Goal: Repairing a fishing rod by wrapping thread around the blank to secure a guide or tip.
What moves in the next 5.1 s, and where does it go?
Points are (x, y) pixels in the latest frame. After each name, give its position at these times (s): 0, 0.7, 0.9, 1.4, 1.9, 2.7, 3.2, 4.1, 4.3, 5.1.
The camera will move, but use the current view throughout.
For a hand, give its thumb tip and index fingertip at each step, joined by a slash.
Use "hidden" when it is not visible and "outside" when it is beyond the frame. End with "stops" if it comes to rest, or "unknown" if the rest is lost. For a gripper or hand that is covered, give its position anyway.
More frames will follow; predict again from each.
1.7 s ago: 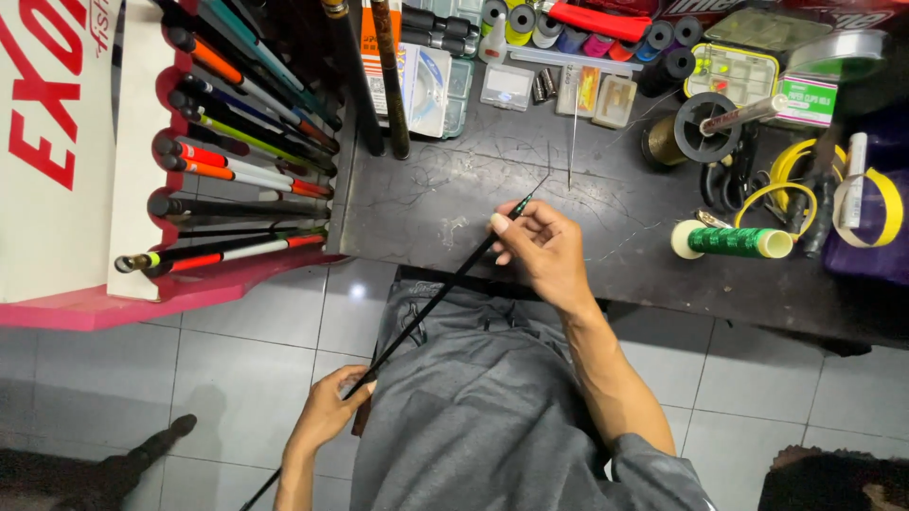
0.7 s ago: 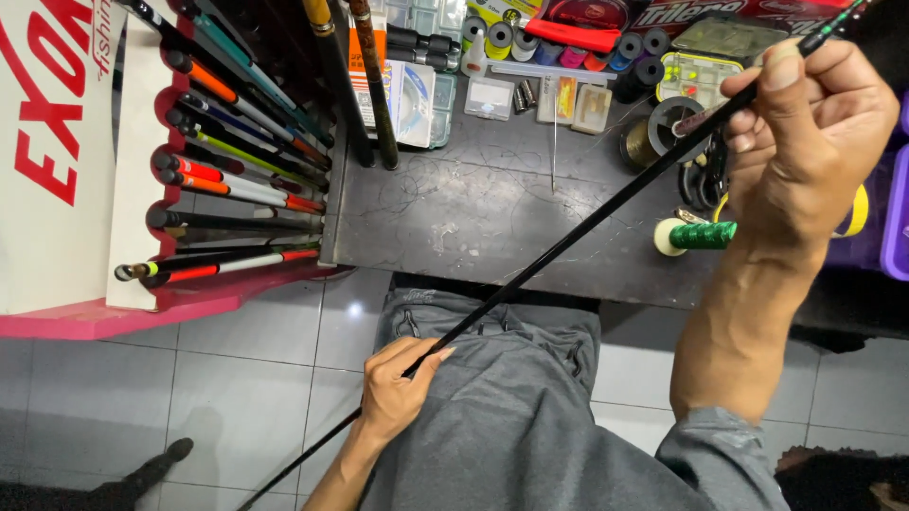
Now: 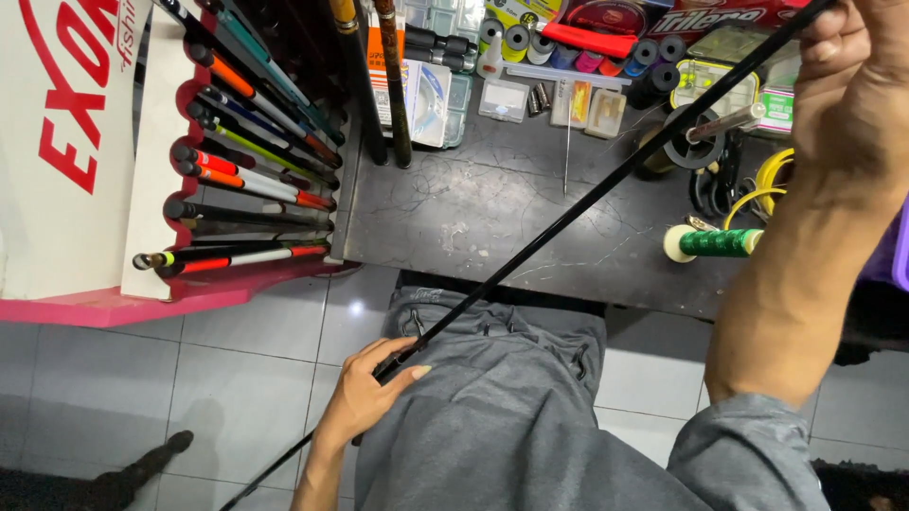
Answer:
black telescopic fishing rod: (525, 254) (538, 254) (550, 250) (554, 253) (493, 298) (488, 308) (487, 315) (490, 326) (489, 327) (460, 305)
left hand: (424, 370)/(418, 339) (402, 376)/(396, 364) (405, 372)/(408, 370) (444, 354)/(442, 337) (516, 304)/(506, 281) (533, 287)/(517, 273) (535, 296)/(523, 280) (539, 307)/(538, 284) (540, 306)/(536, 283) (417, 326)/(408, 293)
right hand: outside/(849, 20) outside outside (822, 21)/(821, 53) (609, 205)/(631, 193) (569, 237)/(569, 223) (665, 213)/(587, 217) (602, 263)/(588, 250) (603, 258)/(590, 248) (550, 228)/(539, 222)

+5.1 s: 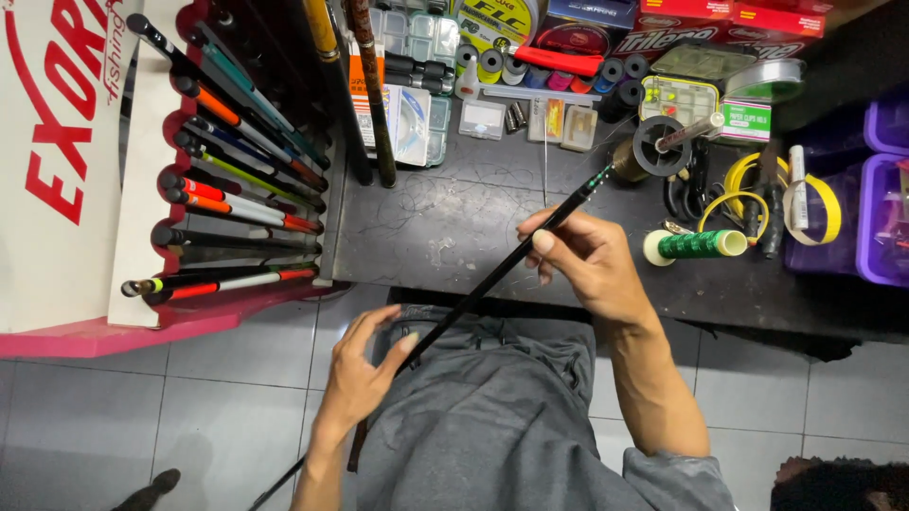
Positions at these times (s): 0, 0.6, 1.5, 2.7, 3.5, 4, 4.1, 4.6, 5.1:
black telescopic fishing rod: (452, 317) (448, 294) (433, 323) (437, 329) (430, 323) (432, 313) (432, 314) (427, 310) (444, 306)
left hand: (410, 341)/(399, 309) (382, 403)/(372, 381) (431, 349)/(428, 330) (465, 313)/(473, 287) (372, 402)/(356, 365) (359, 404)/(357, 395) (357, 404)/(358, 395) (359, 417)/(343, 380) (341, 418)/(345, 409)
right hand: (534, 238)/(523, 232) (562, 165)/(545, 152) (532, 216)/(516, 226) (521, 250)/(506, 242) (508, 246)/(499, 236) (510, 226)/(503, 219) (509, 224)/(503, 216) (523, 216)/(518, 207) (528, 214)/(522, 204)

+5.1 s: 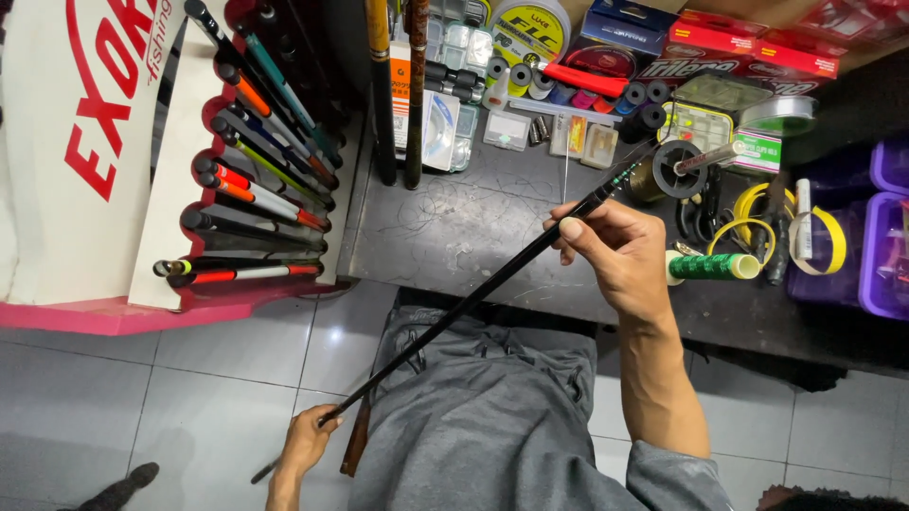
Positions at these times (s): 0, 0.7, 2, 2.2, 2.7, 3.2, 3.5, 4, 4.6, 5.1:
black telescopic fishing rod: (457, 311) (445, 326) (512, 325) (518, 322) (544, 315) (580, 298) (632, 313) (604, 409) (651, 356) (650, 316)
left hand: (339, 418)/(343, 409) (381, 397)/(377, 379) (555, 306)/(551, 289) (562, 304)/(556, 287) (590, 300)/(588, 287) (647, 298)/(646, 283) (696, 318)/(682, 303) (605, 357)/(597, 297) (454, 330)/(454, 287) (451, 281)/(459, 263)
right hand: (563, 223)/(555, 214) (564, 230)/(558, 217) (577, 270)/(563, 258) (586, 269)/(570, 256) (619, 264)/(595, 250) (525, 369)/(514, 347) (531, 366)/(516, 379) (728, 401)/(677, 395) (832, 391)/(782, 380) (767, 331)/(765, 349)

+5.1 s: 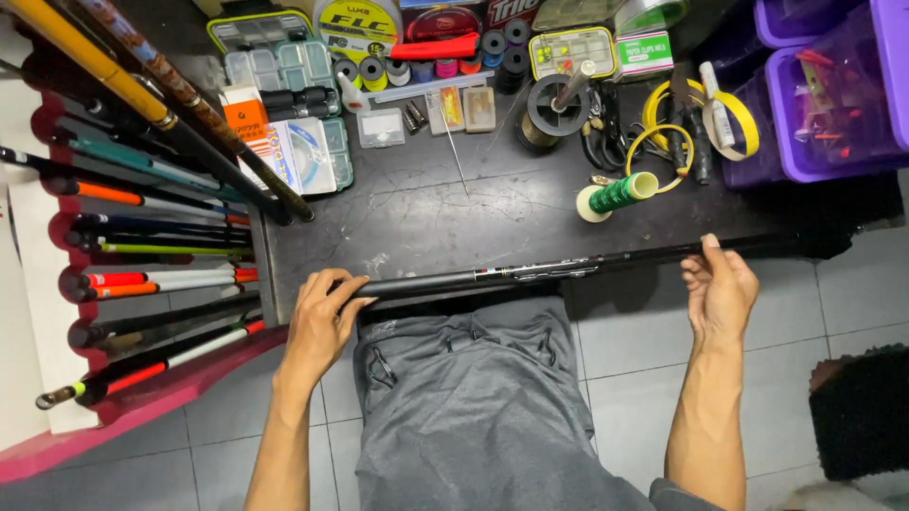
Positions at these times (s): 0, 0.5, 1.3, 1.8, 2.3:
black telescopic fishing rod: (575, 265) (581, 251) (574, 244) stops
left hand: (367, 299)/(367, 279) (379, 286)/(382, 267) (379, 281)/(383, 259) (375, 280)/(381, 256) (387, 284)/(378, 253)
right hand: (706, 237)/(710, 255) (707, 220)/(771, 222) (699, 215)/(763, 208) (697, 215)/(755, 205) (715, 216)/(762, 217)

